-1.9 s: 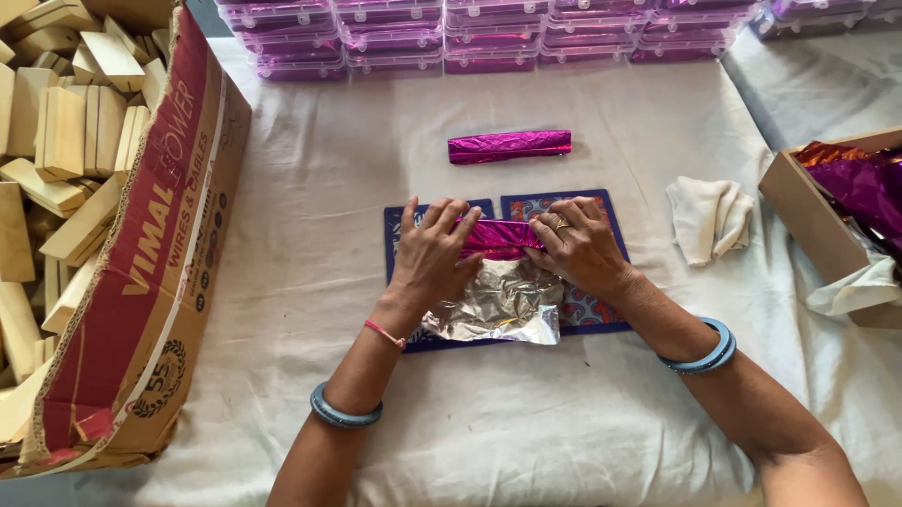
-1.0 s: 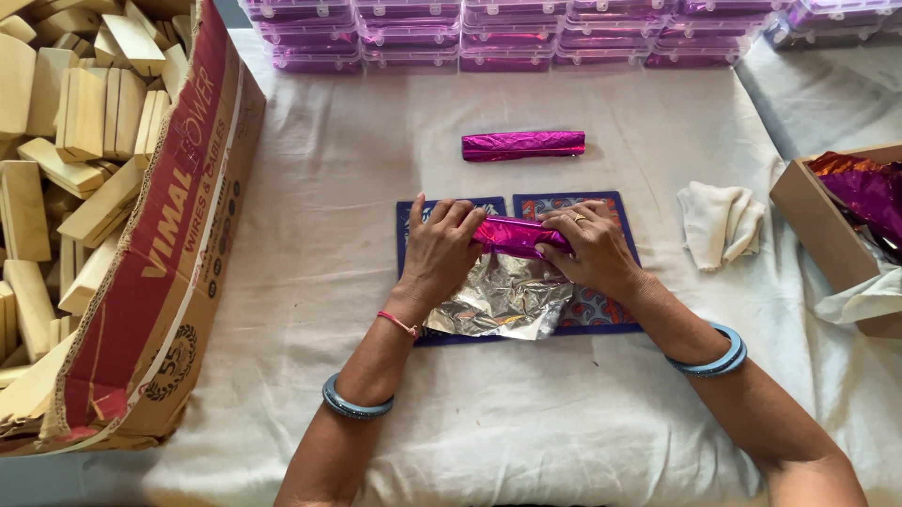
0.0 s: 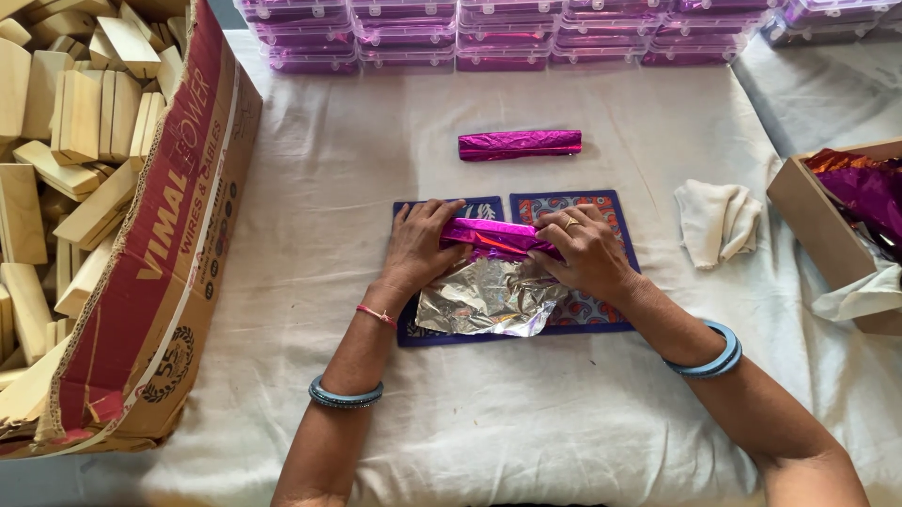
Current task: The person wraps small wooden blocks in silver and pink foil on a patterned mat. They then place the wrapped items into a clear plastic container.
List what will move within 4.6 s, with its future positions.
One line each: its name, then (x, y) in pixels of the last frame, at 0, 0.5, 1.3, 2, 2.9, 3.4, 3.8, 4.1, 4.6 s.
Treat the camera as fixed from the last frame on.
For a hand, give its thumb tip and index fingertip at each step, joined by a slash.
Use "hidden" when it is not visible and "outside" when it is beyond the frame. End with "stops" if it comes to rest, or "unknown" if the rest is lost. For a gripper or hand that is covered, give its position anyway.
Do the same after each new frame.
left hand: (469, 252)/(459, 201) (464, 247)/(468, 195) (466, 243)/(471, 223) (477, 257)/(474, 221) (476, 250)/(474, 216) (476, 249)/(474, 216) (475, 249)/(473, 216) (470, 249)/(472, 213) (529, 301)/(525, 274)
right hand: (533, 254)/(543, 237) (537, 248)/(538, 221) (538, 250)/(536, 229) (539, 248)/(540, 226) (574, 231)/(573, 228) (574, 244)/(578, 242) (545, 229)/(547, 207) (535, 244)/(538, 216) (532, 244)/(539, 217)

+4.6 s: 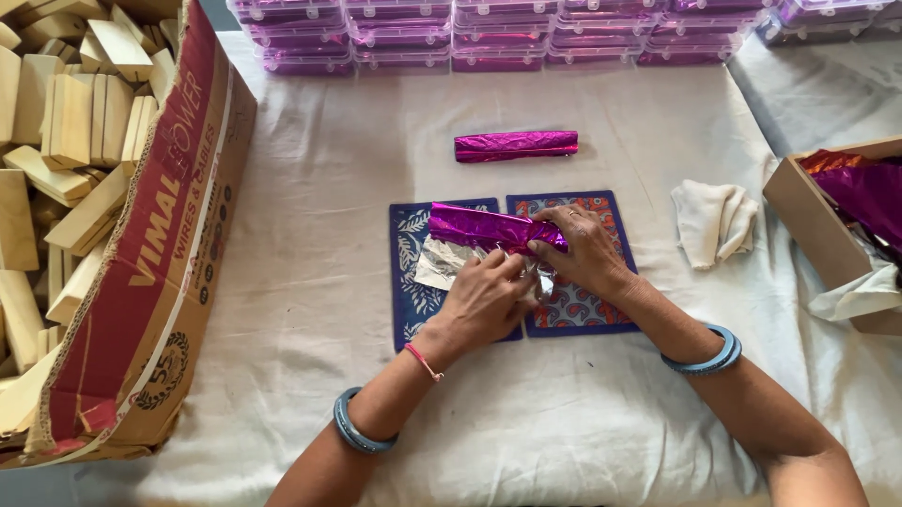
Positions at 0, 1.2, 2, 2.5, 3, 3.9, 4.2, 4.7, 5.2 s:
pink foil-wrapped block: (495, 230) (489, 239) (486, 252) (502, 257) (507, 256) (505, 248) (509, 245) (502, 239) (510, 242)
left hand: (528, 303)/(524, 275) (564, 326)/(542, 287) (562, 327)/(541, 297) (489, 251)/(479, 222) (484, 257)/(472, 239) (486, 262)/(472, 232) (470, 264)/(465, 236) (455, 254)/(457, 228) (478, 256)/(475, 229)
right hand: (531, 245)/(538, 218) (523, 258)/(526, 230) (521, 266)/(522, 251) (524, 257)/(526, 234) (559, 245)/(551, 220) (533, 261)/(529, 229) (551, 258)/(534, 226) (539, 253)/(530, 217) (542, 252)/(534, 216)

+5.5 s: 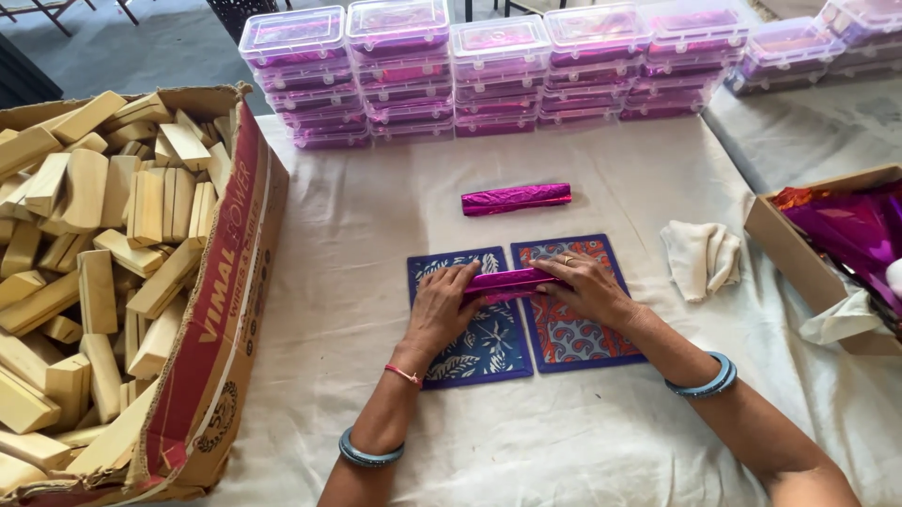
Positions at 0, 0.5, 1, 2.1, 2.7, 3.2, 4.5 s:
pink foil-wrapped block: (507, 283) (513, 230) (514, 234) (520, 226) (522, 223) (518, 226) (529, 229)
left hand: (482, 301)/(476, 265) (470, 290)/(457, 245) (469, 292)/(462, 252) (531, 261)/(520, 219) (524, 258)/(511, 218) (464, 272)/(445, 245) (471, 470)/(471, 413)
right hand: (540, 289)/(533, 260) (543, 233)/(542, 212) (545, 243)/(539, 222) (574, 233)/(567, 213) (579, 232)/(571, 216) (581, 224)/(579, 217) (560, 295)/(555, 269)

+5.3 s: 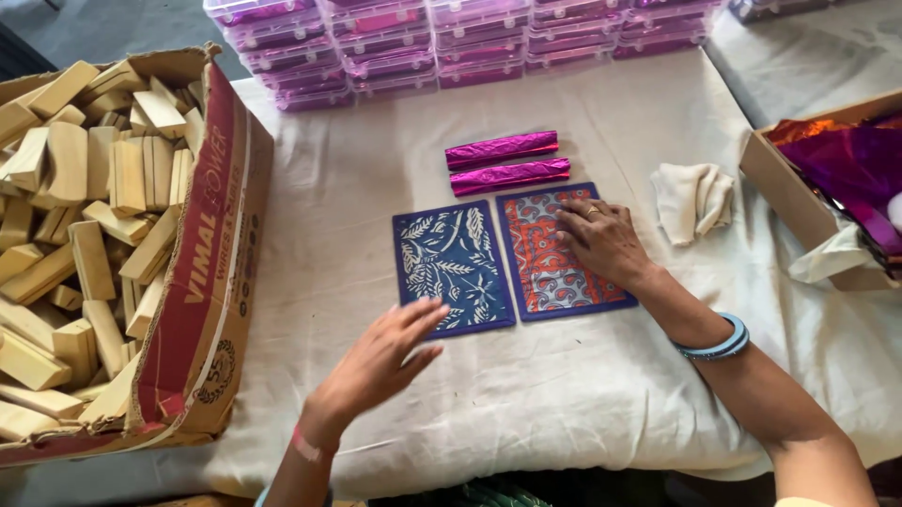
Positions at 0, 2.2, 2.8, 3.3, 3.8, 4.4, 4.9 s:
clear plastic hinged container: hidden hidden hidden outside (531, 229) stops
white wiping cloth: (692, 200) (692, 200) (692, 200) (692, 200) (692, 200) (702, 187) (671, 168)
left hand: (440, 349)/(443, 307) (541, 289)/(547, 251) (542, 284)/(548, 247) (537, 269)/(540, 233) (475, 218)/(482, 189) (483, 218)/(478, 193) (485, 218)/(480, 194)

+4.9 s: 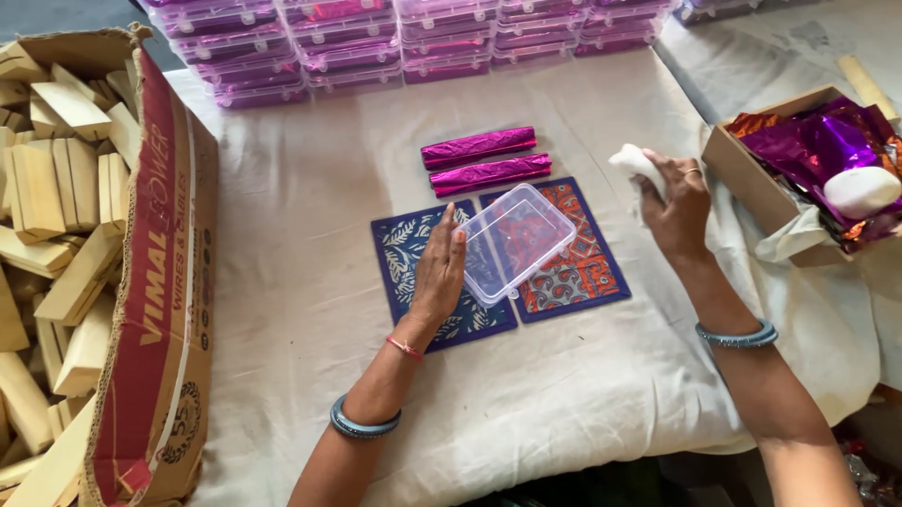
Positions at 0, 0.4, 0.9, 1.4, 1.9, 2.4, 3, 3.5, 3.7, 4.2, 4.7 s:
clear plastic hinged container: (512, 242) (507, 242) (514, 246) (527, 242) (529, 241) (533, 238) (523, 237) (526, 238) stops
white wiping cloth: (641, 173) (501, 216) (527, 196) (495, 249) (490, 228) (516, 223) (528, 210) (557, 260) (612, 232) (673, 194) (673, 194)
left hand: (462, 232)/(450, 206) (462, 232)/(453, 203) (485, 244)/(460, 204) (471, 234)/(458, 206) (458, 228)/(457, 204) (524, 287)/(480, 210) (515, 301)/(462, 206) (511, 298)/(461, 207) (510, 298)/(467, 207) (508, 299)/(468, 208) (500, 302)/(467, 207)
right hand: (634, 178)/(644, 153) (494, 230)/(500, 203) (518, 220)/(519, 192) (511, 265)/(508, 238) (495, 249)/(491, 219) (501, 246)/(508, 223) (516, 233)/(511, 203) (558, 267)/(541, 266) (623, 230)/(609, 226) (596, 264)/(575, 188) (580, 276)/(549, 197)

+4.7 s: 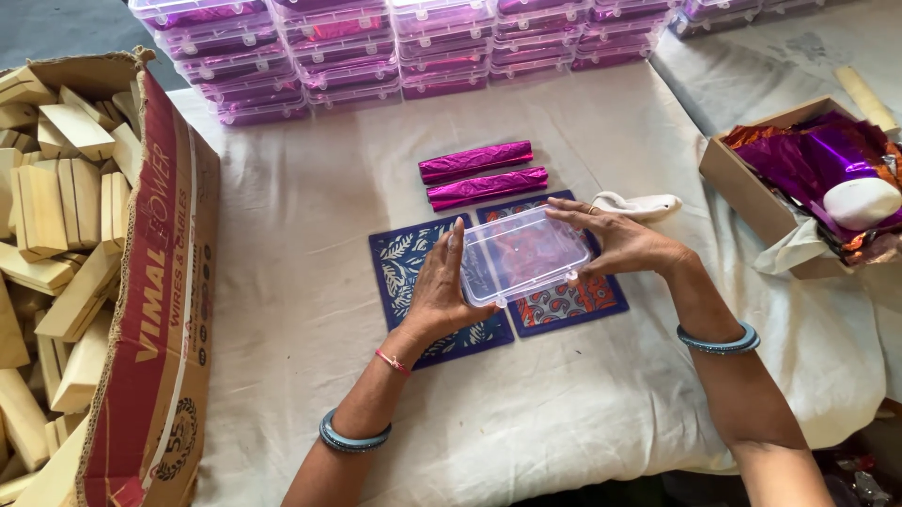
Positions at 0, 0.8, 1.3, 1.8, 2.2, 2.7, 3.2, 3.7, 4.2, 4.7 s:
clear plastic hinged container: (524, 255) (524, 268) (482, 267) (465, 253) (485, 260) (491, 254) (491, 255) (478, 249) (449, 242) (457, 236)
white wiping cloth: (637, 208) (637, 208) (636, 237) (625, 215) (479, 199) (487, 197) (460, 219) (435, 278) (480, 247) (469, 240)
left hand: (494, 314)/(459, 220) (485, 285)/(458, 213) (421, 232)/(441, 230) (392, 228)/(412, 217) (425, 230)/(448, 208) (411, 234)/(448, 207) (429, 241)/(450, 219) (416, 237)/(429, 206) (422, 237)/(419, 223) (433, 242)/(435, 222)
right hand: (572, 289)/(541, 210) (562, 240)/(544, 212) (610, 243)/(617, 185) (635, 213)/(621, 177) (481, 220)/(481, 183) (499, 218)/(486, 182) (481, 238)/(457, 205) (455, 288)/(440, 250) (495, 250)/(479, 226) (472, 265)/(467, 223)

